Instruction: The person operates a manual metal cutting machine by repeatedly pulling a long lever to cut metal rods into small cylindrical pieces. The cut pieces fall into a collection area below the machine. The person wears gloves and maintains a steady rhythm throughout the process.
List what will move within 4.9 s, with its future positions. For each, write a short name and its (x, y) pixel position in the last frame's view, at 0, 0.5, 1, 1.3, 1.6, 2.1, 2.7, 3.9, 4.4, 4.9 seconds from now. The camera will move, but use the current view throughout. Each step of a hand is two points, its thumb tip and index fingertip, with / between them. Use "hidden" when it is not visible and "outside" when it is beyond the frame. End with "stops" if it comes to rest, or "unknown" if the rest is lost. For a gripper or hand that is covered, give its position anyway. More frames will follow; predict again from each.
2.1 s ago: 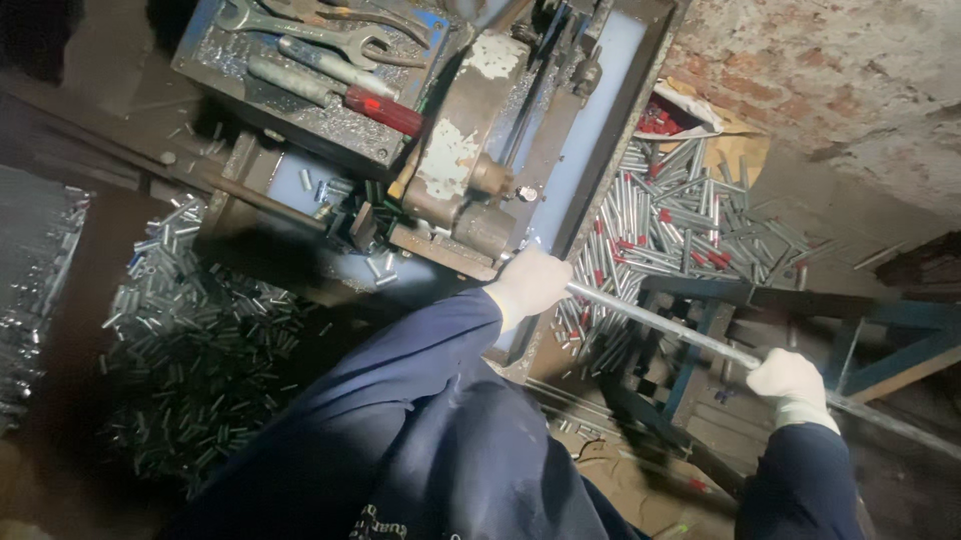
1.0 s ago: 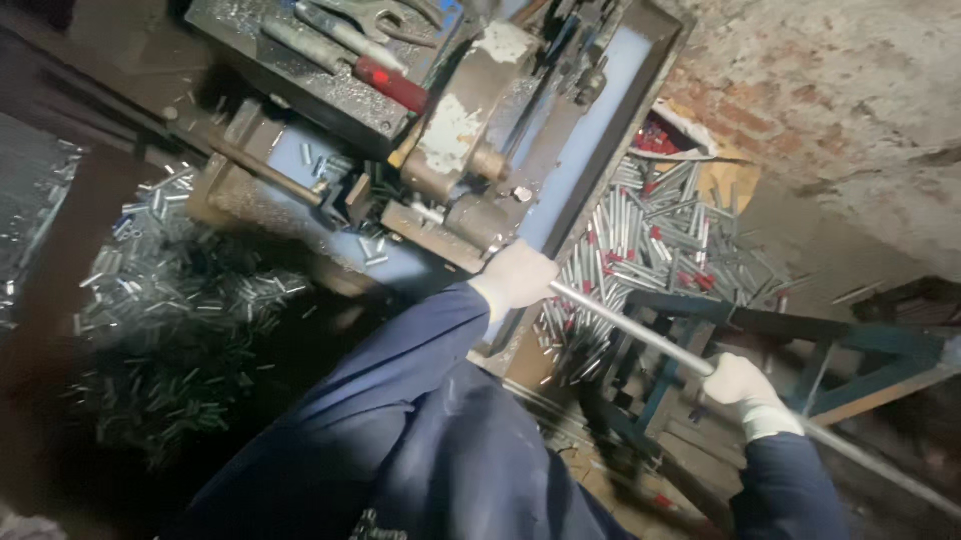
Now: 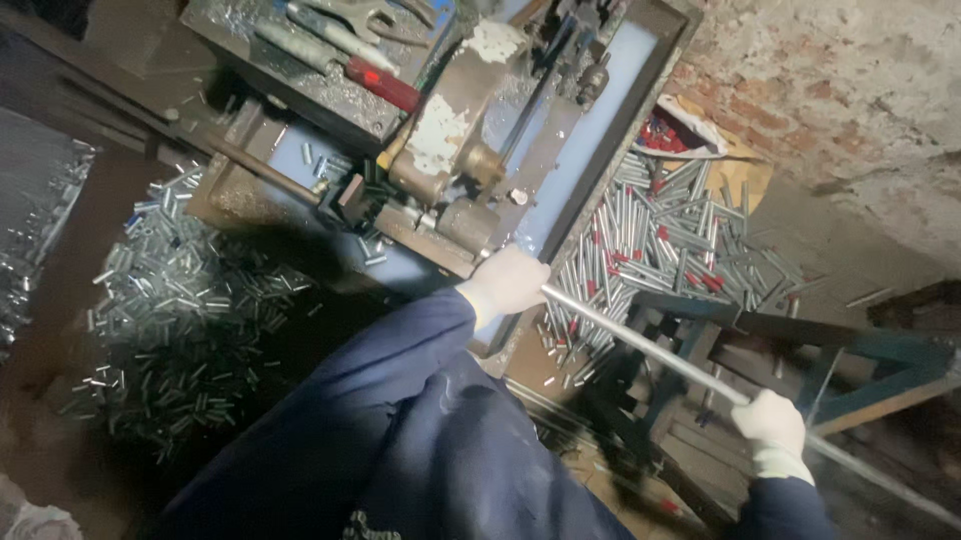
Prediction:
right hand: (741, 410)/(753, 412) (720, 400)/(737, 395) (716, 396)/(732, 400) (716, 392)/(736, 396) (720, 394)/(735, 402) (724, 390)/(729, 382) (685, 347)/(705, 367) (706, 371)/(716, 350) (727, 400)/(750, 408) (710, 388)/(724, 396)

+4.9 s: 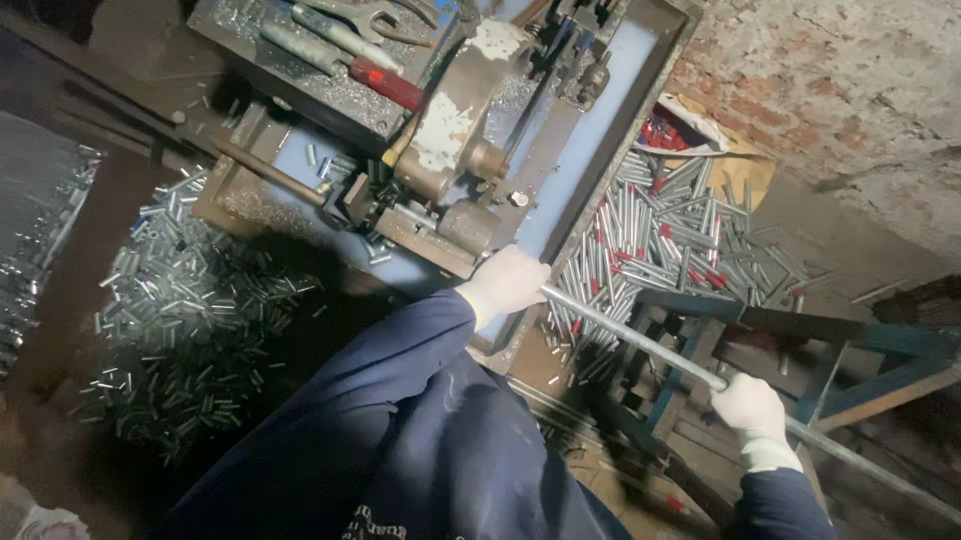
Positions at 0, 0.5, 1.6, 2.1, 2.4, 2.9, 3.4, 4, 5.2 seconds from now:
right hand: (714, 387)/(728, 396) (725, 390)/(740, 397) (698, 374)/(702, 375) (709, 373)/(708, 375) (711, 367)/(713, 366) (741, 400)/(749, 396) (718, 390)/(728, 391) (714, 381)/(736, 391) (688, 370)/(717, 366)

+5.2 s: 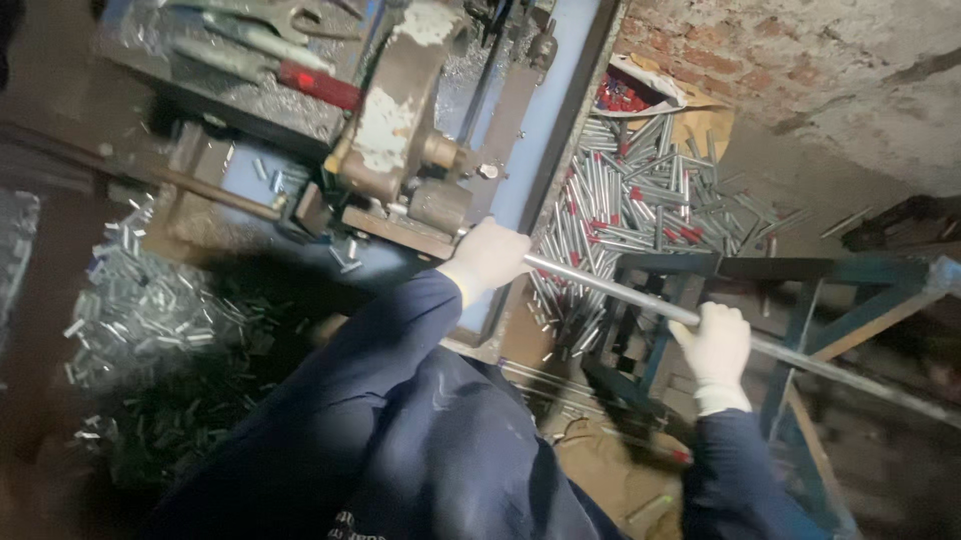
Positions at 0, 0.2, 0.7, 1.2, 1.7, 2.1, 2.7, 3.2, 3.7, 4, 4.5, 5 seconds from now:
right hand: (674, 329)/(702, 321) (681, 321)/(698, 325) (688, 331)/(690, 331) (695, 321)/(695, 318) (726, 354)/(740, 354) (703, 342)/(714, 344) (700, 342)/(718, 342) (707, 347)/(725, 344) (694, 328)/(713, 329) (686, 315)/(702, 329) (694, 333)/(702, 329) (689, 331)/(703, 328)

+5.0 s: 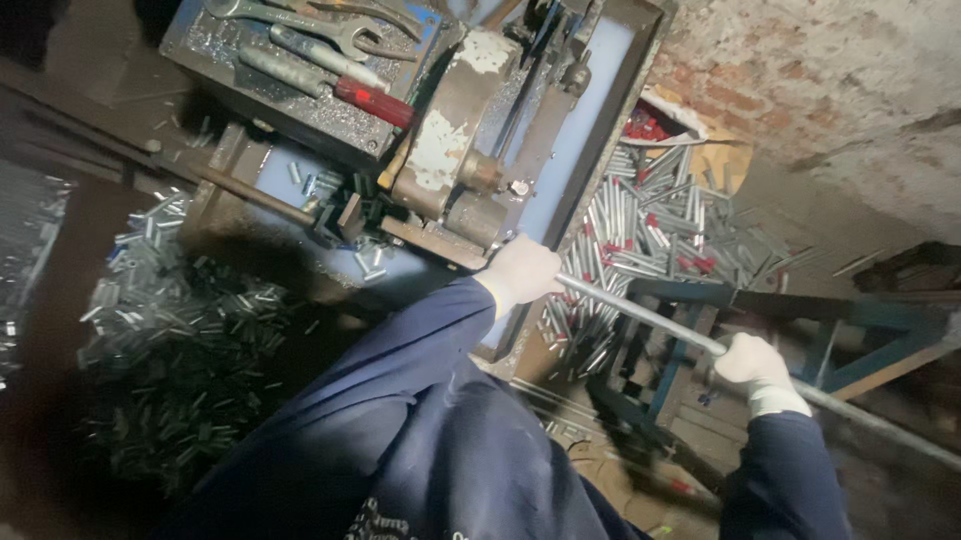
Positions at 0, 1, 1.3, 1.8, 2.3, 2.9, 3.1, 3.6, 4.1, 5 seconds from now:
long metal rod: (685, 333) (690, 350) (688, 349) (691, 348) (683, 337) (680, 346) (686, 353) (692, 339) (683, 330) (686, 348)
right hand: (708, 359)/(721, 357) (745, 360)/(752, 376) (722, 374)/(737, 372) (725, 368)/(735, 370) (740, 374)/(746, 373) (702, 355)/(716, 360) (703, 372)/(715, 371) (714, 361)/(719, 354) (722, 356)/(728, 342) (714, 354)/(723, 368)

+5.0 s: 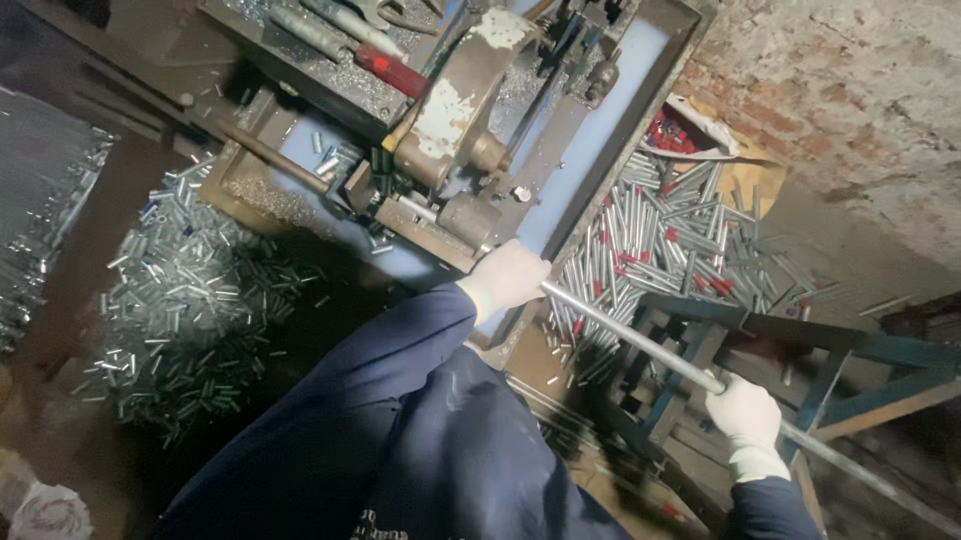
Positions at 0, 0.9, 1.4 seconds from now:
long metal rod: (679, 364) (675, 359) (669, 344)
right hand: (709, 376)/(717, 393) (722, 397)/(735, 402) (728, 390)/(736, 370)

